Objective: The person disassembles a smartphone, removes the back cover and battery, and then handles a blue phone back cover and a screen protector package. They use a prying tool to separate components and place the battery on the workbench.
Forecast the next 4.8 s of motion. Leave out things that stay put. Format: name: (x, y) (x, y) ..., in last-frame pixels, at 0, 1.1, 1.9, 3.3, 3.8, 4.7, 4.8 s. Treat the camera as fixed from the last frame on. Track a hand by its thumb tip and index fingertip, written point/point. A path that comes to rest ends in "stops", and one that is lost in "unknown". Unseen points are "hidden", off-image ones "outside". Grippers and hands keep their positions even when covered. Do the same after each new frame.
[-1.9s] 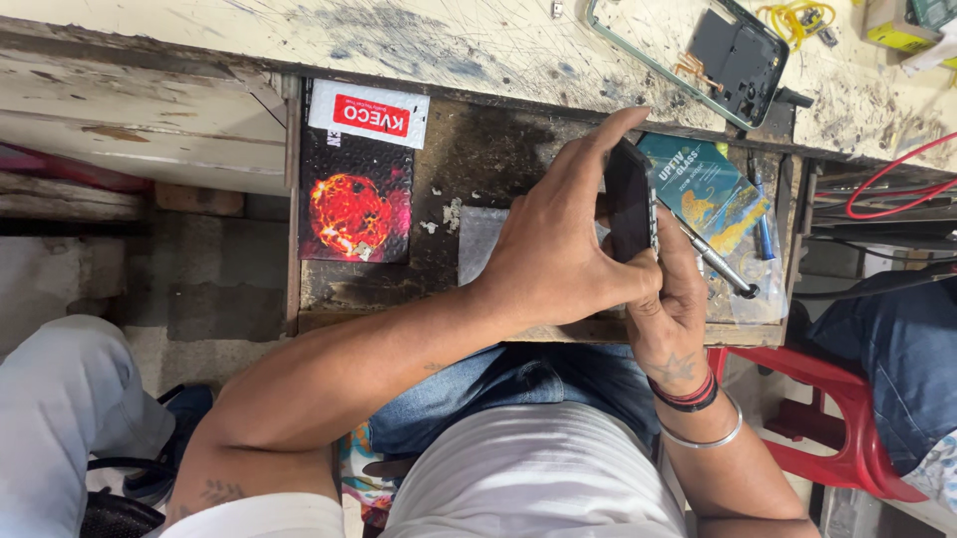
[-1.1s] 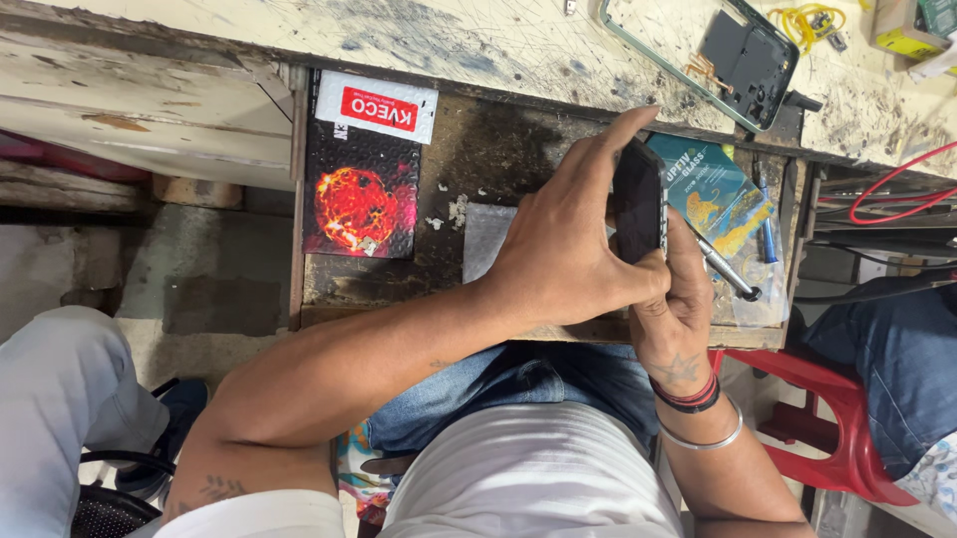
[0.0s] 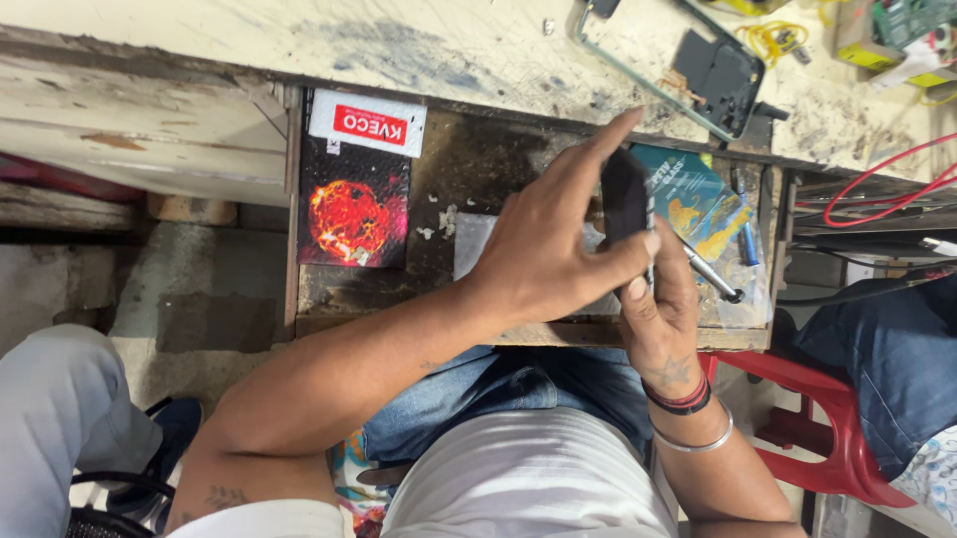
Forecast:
opened smartphone with exposed battery: (628, 206) (571, 249) (571, 249) (571, 249) (557, 250) (564, 256) (564, 256)
gray-green phone housing frame: (670, 60) (670, 60) outside (723, 45) stops
left hand: (644, 241)/(622, 104) (500, 89)/(499, 69) (522, 104)/(532, 81) (528, 107)/(536, 90) (531, 101)/(538, 86) (519, 90)/(531, 75) (521, 90)/(531, 76)
right hand: (632, 282)/(651, 215) (673, 161)/(684, 127) (811, 57)/(829, 52) (667, 242)/(678, 211) (586, 309)/(603, 225) (585, 308)/(600, 214) (583, 310)/(599, 217)

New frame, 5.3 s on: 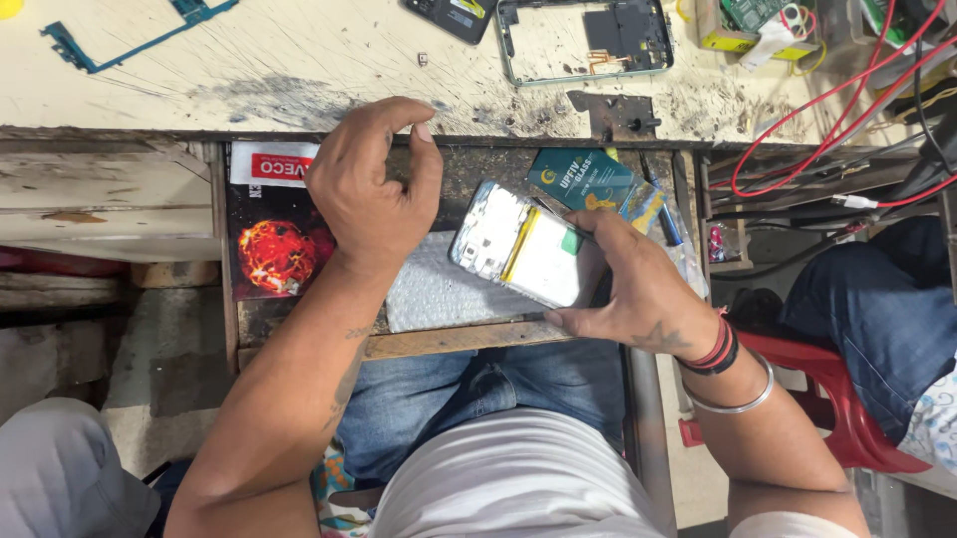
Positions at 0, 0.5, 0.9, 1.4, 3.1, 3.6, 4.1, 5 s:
opened smartphone with exposed battery: (528, 248) (510, 199) (481, 181) (479, 178) hidden hidden hidden hidden
blue Redmi phone: hidden hidden hidden hidden hidden hidden outside (422, 183)
left hand: (418, 124)/(420, 112) (497, 189)/(485, 110) (454, 145)/(450, 106) (452, 143)/(446, 102) (517, 174)/(518, 123) (517, 173)/(520, 142) (516, 168)/(492, 77) (328, 147)/(485, 100)
right hand: (555, 321)/(572, 223) (527, 289)/(559, 186) (594, 220)/(563, 210) (609, 222)/(574, 192) outside unknown

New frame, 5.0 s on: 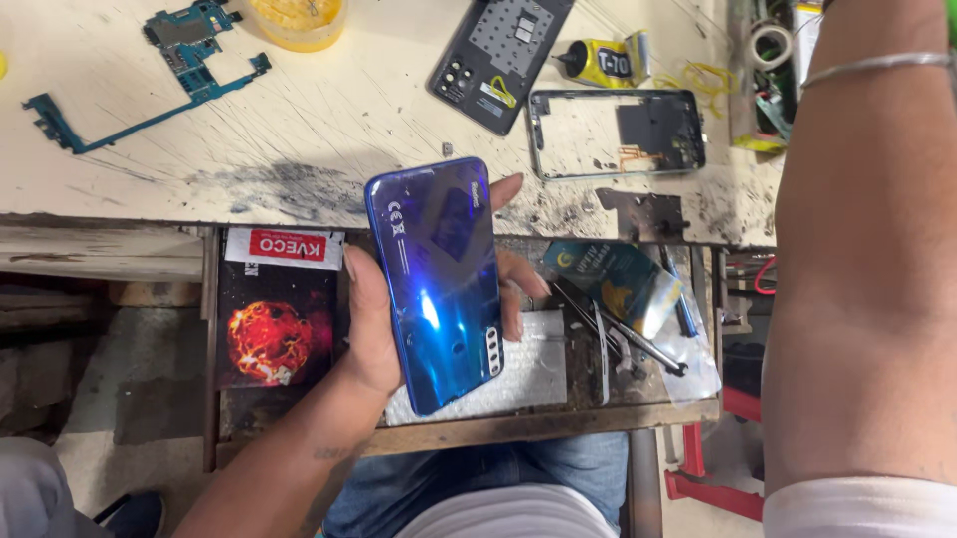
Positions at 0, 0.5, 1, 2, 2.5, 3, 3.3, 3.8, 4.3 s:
blue Redmi phone: (437, 284) (455, 290) (462, 293) (498, 290) (484, 276) stops
green UPFIV Glass screen protector card: (610, 284) (610, 284) (610, 284) (680, 323) (714, 282) (693, 292) (695, 299) (693, 309) (693, 316)
left hand: (340, 261)/(508, 186) (364, 251)/(516, 196) (392, 251)/(529, 204) (434, 230)/(544, 226) (416, 218)/(531, 213) (409, 219)/(528, 219) (405, 222)/(530, 220) (408, 228)/(520, 214) (410, 229)/(521, 216)

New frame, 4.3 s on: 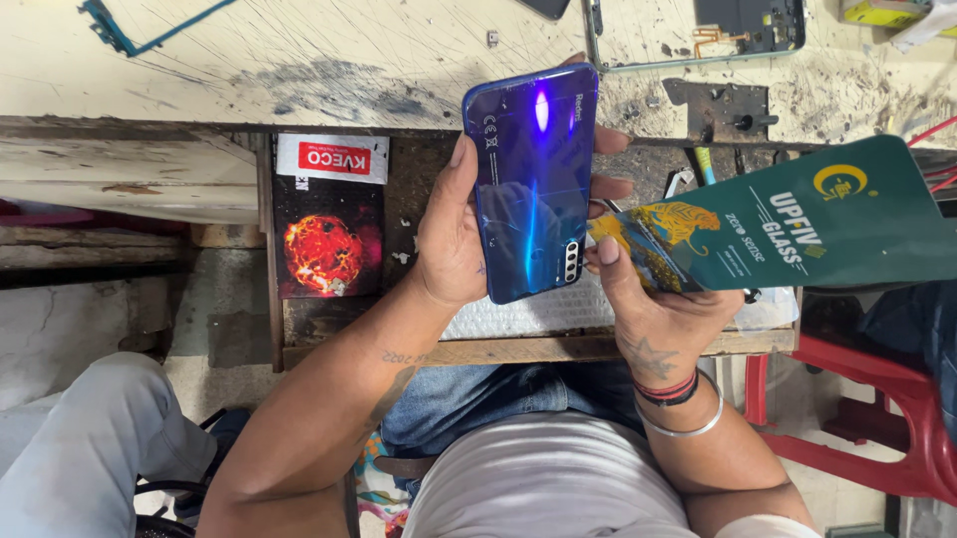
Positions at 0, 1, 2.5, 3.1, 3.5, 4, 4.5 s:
blue Redmi phone: (532, 182) (535, 181) (442, 180) (463, 181) (400, 182) (404, 173) (432, 170)
green UPFIV Glass screen protector card: (775, 221) (765, 203) (643, 181) (659, 169) outside (750, 239) (664, 224)
left hand: (455, 135)/(576, 119) (464, 138)/(542, 71) (427, 85)/(479, 152) (466, 53)/(522, 123) (417, 118)/(446, 135) (441, 128)/(456, 138) (429, 104)/(482, 148)
right hand: (607, 237)/(626, 224) (603, 232)/(632, 210) (560, 220)/(553, 207) (570, 223)/(570, 199) (936, 250)/(910, 233) (663, 283)/(650, 265) (598, 289)/(586, 268)

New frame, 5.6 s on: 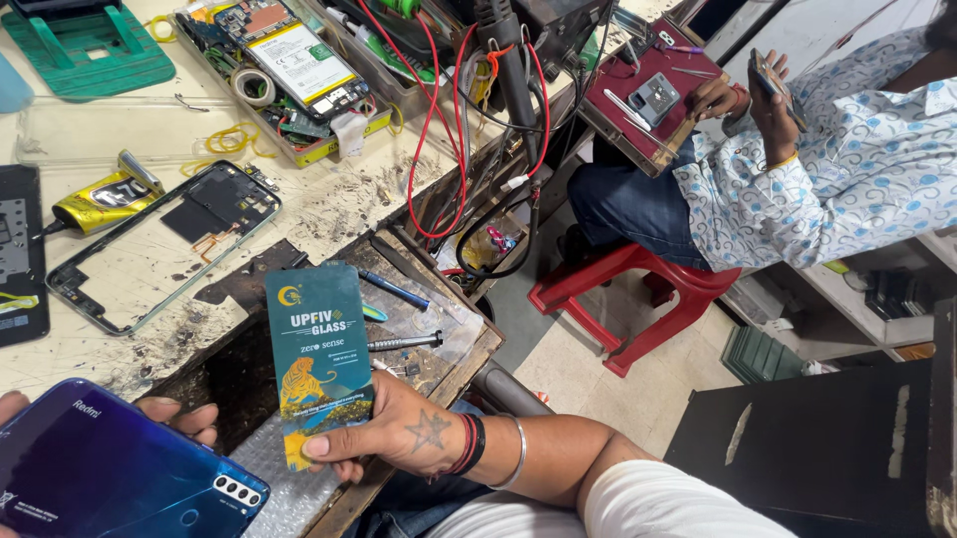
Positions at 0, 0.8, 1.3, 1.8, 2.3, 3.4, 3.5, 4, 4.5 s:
blue Redmi phone: (123, 466) (121, 471) (128, 467) (133, 462) (118, 466) (145, 451) (149, 450) (155, 451) (170, 442)
green UPFIV Glass screen protector card: (318, 359) (686, 127) (816, 129) (757, 182) (582, 156) (307, 273) (307, 271) (329, 268) (344, 285)
left hand: (27, 392)/(166, 406) (122, 398)/(186, 392) (135, 375)/(177, 371) (127, 377)/(188, 375) (80, 401)/(188, 391) outside/(62, 361) outside/(66, 358) outside/(86, 359) (30, 481)/(113, 354)
right hand: (318, 443)/(306, 430) (625, 169)/(629, 158) (778, 183)/(808, 181) (728, 152)/(730, 153) (559, 215)/(559, 207) (286, 388)/(279, 365) (282, 388)/(276, 364) (281, 386)/(283, 363) (277, 402)/(290, 359)

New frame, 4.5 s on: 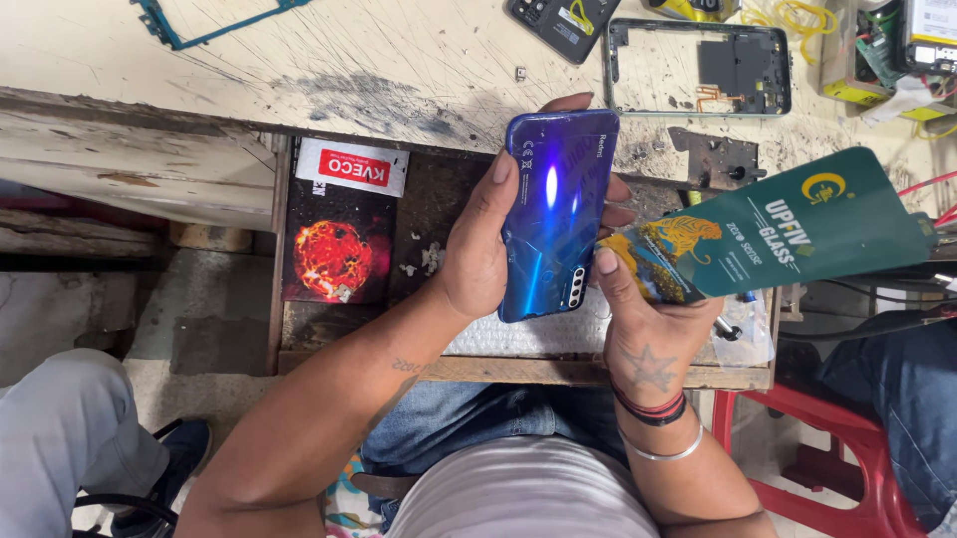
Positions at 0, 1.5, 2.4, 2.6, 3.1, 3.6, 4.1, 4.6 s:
green UPFIV Glass screen protector card: (769, 229) (747, 205) (751, 205) (753, 203) (758, 199) (760, 195) (763, 186) (759, 197)
left hand: (497, 157)/(576, 117) (513, 163)/(588, 129) (521, 167)/(588, 133) (524, 167)/(591, 136) (523, 170)/(590, 134) (517, 169)/(582, 130) stops
right hand: (603, 255)/(642, 235) (612, 249)/(628, 228) (611, 245)/(637, 213) (614, 243)/(645, 211) (614, 237)/(643, 210) (617, 227)/(638, 201) (612, 224)/(634, 208) (610, 224)/(626, 201)

